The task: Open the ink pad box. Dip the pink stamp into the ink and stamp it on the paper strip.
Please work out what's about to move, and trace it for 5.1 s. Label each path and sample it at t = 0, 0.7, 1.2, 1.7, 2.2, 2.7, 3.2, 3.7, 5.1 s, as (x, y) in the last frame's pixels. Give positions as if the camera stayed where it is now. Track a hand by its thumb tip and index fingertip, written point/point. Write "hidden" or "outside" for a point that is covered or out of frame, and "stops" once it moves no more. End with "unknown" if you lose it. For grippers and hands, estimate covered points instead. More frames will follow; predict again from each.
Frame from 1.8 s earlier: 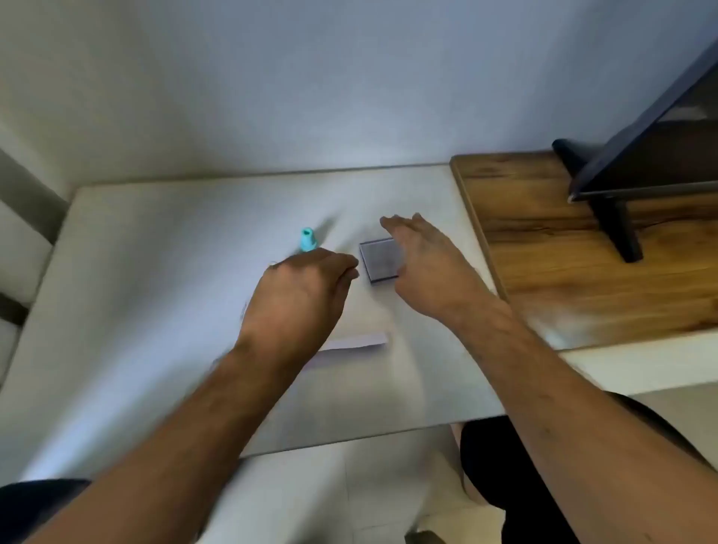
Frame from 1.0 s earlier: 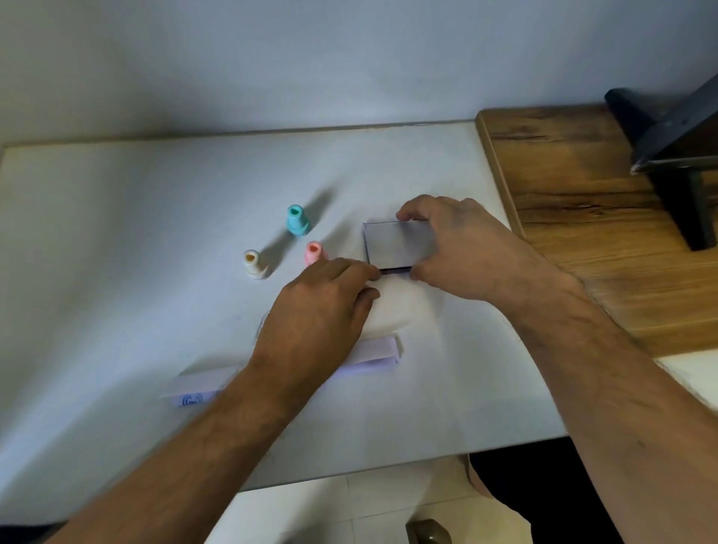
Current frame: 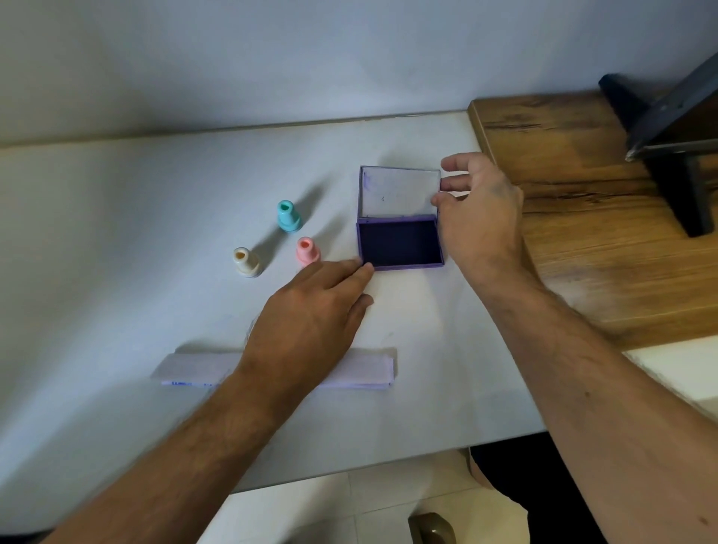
purple ink pad box with hinged lid: (399, 224) (380, 219) stops
pink stamp: (307, 251) (307, 251) (314, 247) (326, 227) (323, 228) (352, 191) (349, 191) (338, 195) (381, 241)
pink stamp cap with smiley sticker: hidden hidden hidden (311, 230) (308, 231) (312, 245) (329, 275) (317, 273) hidden
left hand: (363, 309)/(363, 274) (322, 291)/(326, 273) (296, 254)/(287, 235) (326, 245)/(306, 206) (323, 246)/(302, 209) (332, 257)/(318, 226) (331, 288)/(329, 271) (323, 284)/(311, 264) (323, 271)/(318, 251)
right hand: (445, 186)/(449, 154) (340, 229)/(329, 192) (306, 240)/(306, 220) (331, 203)/(320, 229) (329, 219)/(318, 220) (356, 197)/(354, 180) (354, 201)/(355, 181) (344, 214)/(339, 181) (378, 232)/(383, 233)

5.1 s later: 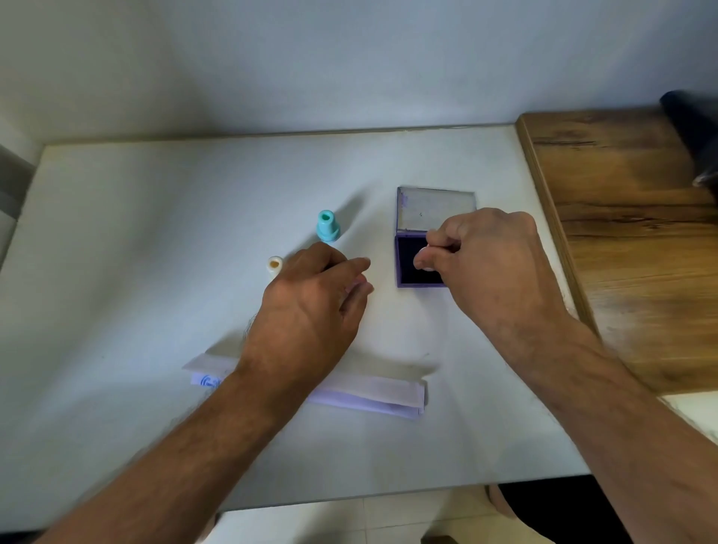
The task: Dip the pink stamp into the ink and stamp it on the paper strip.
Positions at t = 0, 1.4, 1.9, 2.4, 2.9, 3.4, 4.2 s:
pink stamp: (426, 257) (424, 258) (391, 231) (275, 332) (286, 338) (256, 359) (238, 392)
folded white paper strip: (321, 388) (321, 388) (321, 388) (321, 388) (311, 375) (319, 360) (395, 334)
left hand: (365, 283)/(361, 262) (363, 279)/(359, 257) (323, 290)/(322, 275) (257, 305)/(267, 293) (216, 388)/(201, 364) (242, 392)/(227, 373) (229, 380)/(234, 375)
right hand: (424, 247)/(429, 248) (420, 254)/(423, 239) (403, 232)/(390, 225) (286, 332)/(264, 317) (294, 338)/(282, 324) (265, 351)/(256, 334) (231, 392)/(237, 384)

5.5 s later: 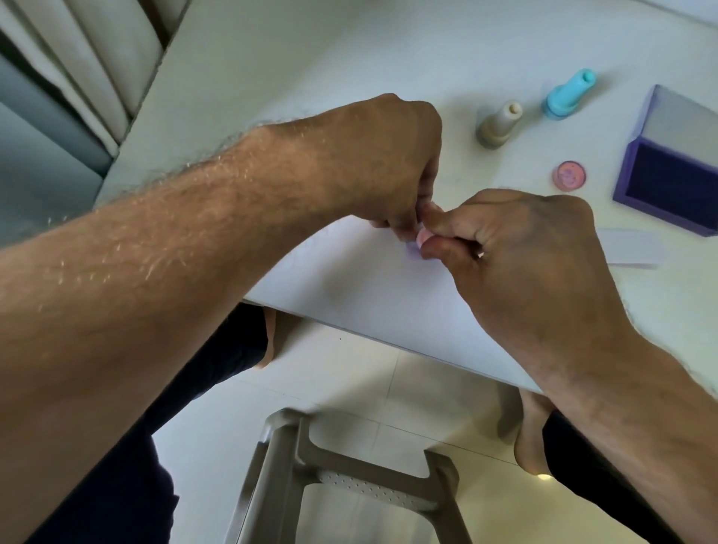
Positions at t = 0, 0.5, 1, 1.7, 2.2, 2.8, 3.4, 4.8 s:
pink stamp: (425, 236) (425, 238) (542, 163) (654, 158) (631, 201) (647, 191) (645, 184) (671, 157)
pink stamp cap with smiley sticker: (569, 176) (569, 176) (569, 176) (569, 176) (569, 176) hidden hidden (642, 147)
folded white paper strip: (619, 247) (623, 246) (519, 248) (559, 248) stops
left hand: (423, 237)/(416, 214) (429, 238)/(418, 215) (419, 234)/(417, 217) (570, 155)/(565, 133) (589, 179)/(591, 145) (567, 188)/(600, 164) (660, 114)/(644, 107) (637, 148)/(642, 144)
right hand: (428, 242)/(415, 239) (431, 242)/(416, 237) (562, 169)/(561, 151) (651, 170)/(668, 152) (634, 207)/(640, 182) (651, 193)/(649, 174) (650, 193)/(643, 171) (676, 168)/(707, 131)

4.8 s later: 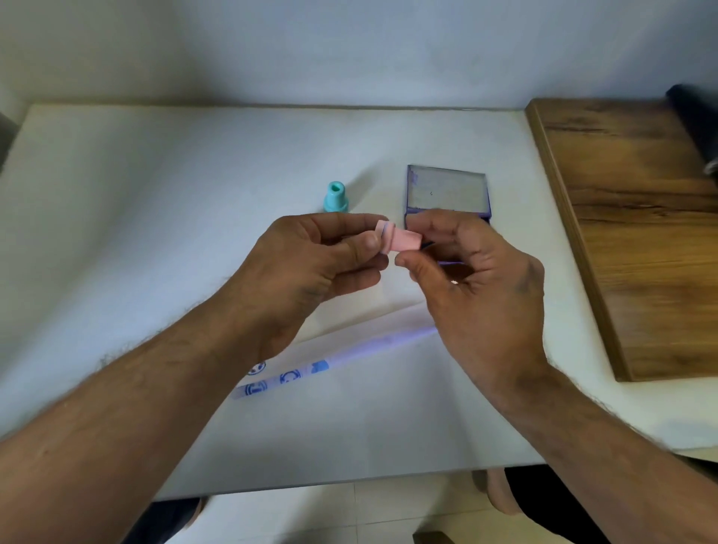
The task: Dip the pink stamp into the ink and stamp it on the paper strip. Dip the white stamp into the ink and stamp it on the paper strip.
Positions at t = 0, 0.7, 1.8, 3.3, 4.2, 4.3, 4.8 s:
pink stamp: (402, 239) (392, 232) (361, 204) hidden hidden hidden (352, 234)
pink stamp cap with smiley sticker: (383, 236) (375, 227) (340, 201) hidden hidden hidden hidden
white stamp: hidden hidden hidden (305, 211) (335, 186) (331, 180) (359, 164)
white stamp cap with heart sticker: hidden hidden hidden (282, 211) (307, 182) (301, 174) (291, 187)
left hand: (374, 241)/(386, 230) (375, 249)/(379, 211) (332, 213)/(353, 157) (319, 213)/(318, 184) (329, 210)/(314, 152) (329, 199)/(307, 150) (325, 215)/(292, 183)
right hand: (405, 249)/(411, 216) (399, 231)/(401, 217) (358, 196)/(339, 203) (299, 196)/(306, 181) (345, 176)/(331, 178) (340, 186)/(334, 175) (356, 179)/(349, 148)

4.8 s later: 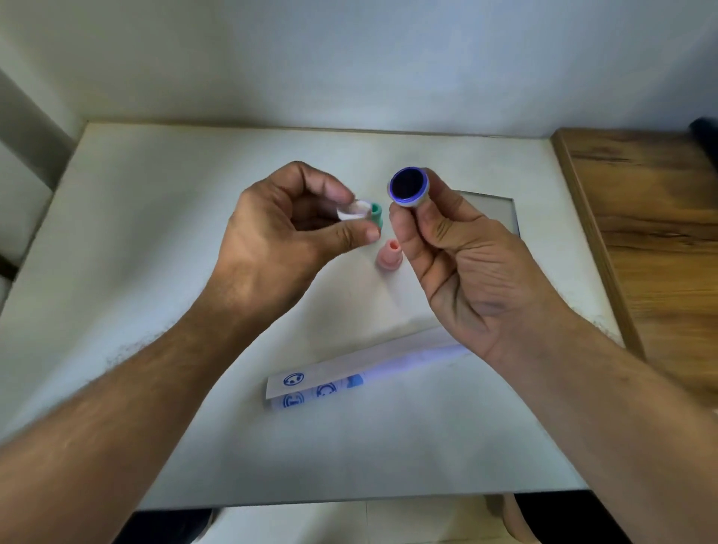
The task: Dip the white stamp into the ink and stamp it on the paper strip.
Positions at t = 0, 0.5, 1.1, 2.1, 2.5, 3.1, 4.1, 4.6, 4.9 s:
white stamp: (411, 190) (404, 204) (410, 213) (493, 258) (489, 261) (492, 262) (398, 251) (327, 314) (325, 337)
white stamp cap with heart sticker: (355, 211) (350, 274) (358, 292) stops
folded white paper strip: (376, 362) (376, 362) (376, 362) (376, 362) (376, 362) (376, 362) (362, 356) (376, 355) (372, 359)
left hand: (380, 236)/(350, 206) (338, 253)/(357, 234) (371, 257)/(364, 234) (416, 263)/(421, 255) (416, 263)/(416, 263) (374, 284)/(363, 276) (317, 391)/(277, 350) (317, 388)/(276, 350) (299, 406)/(275, 358)
right hand: (412, 205)/(405, 176) (404, 219)/(395, 192) (418, 229)/(400, 201) (492, 246)/(492, 236) (506, 246)/(510, 265) (495, 263)/(496, 250) (400, 270)/(362, 242) (343, 312)/(330, 294) (328, 332)/(326, 297)

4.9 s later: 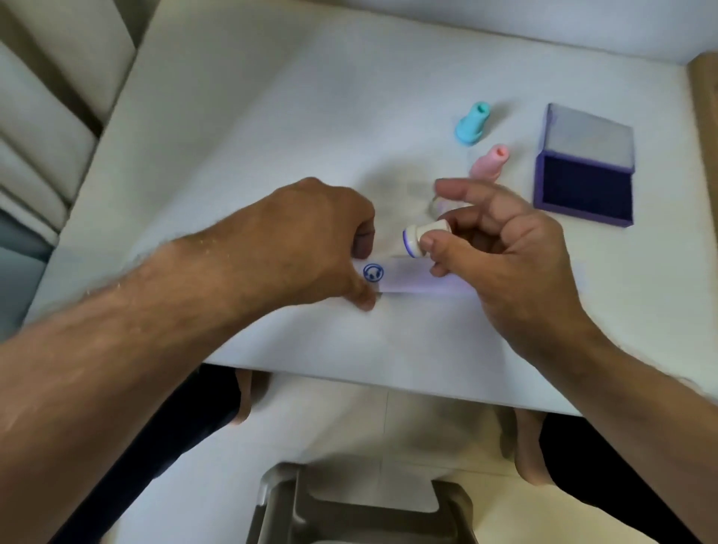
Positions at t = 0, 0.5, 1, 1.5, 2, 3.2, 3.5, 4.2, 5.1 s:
white stamp: (423, 239) (419, 265) (411, 273) (399, 279) (410, 274) (480, 217) (487, 215) (505, 202) (518, 189)
folded white paper strip: (449, 279) (426, 286) (457, 284) (387, 288) (426, 289) (487, 296) (490, 297) (489, 289) (489, 289)
left hand: (384, 305)/(361, 255) (391, 317)/(372, 265) (383, 299)/(373, 263) (380, 300)/(376, 262) (387, 297)/(393, 252) (386, 302)/(388, 259) (386, 307)/(388, 258) (458, 230)/(451, 188) (473, 227)/(483, 186)
right hand: (428, 233)/(431, 196) (416, 259)/(419, 234) (402, 275)/(405, 256) (406, 268)/(403, 273) (413, 271)/(416, 260) (496, 219)/(496, 210) (499, 223)/(499, 208) (506, 212)/(507, 204) (518, 202)/(528, 189)

